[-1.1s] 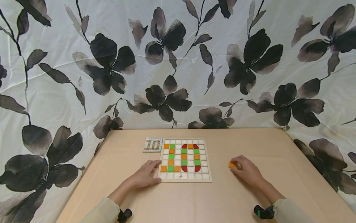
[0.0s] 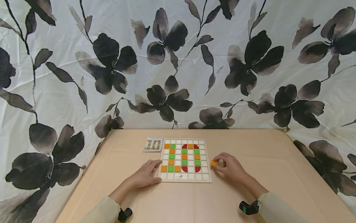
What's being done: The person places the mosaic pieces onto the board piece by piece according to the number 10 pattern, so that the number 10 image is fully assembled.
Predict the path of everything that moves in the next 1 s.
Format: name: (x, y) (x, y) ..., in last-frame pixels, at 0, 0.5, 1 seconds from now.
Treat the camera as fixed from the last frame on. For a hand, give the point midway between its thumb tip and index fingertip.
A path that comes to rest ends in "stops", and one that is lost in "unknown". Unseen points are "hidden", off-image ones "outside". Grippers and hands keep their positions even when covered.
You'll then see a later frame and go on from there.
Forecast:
orange square mosaic piece: (214, 164) (204, 164) (196, 167)
right hand: (213, 166) (202, 167) (194, 170)

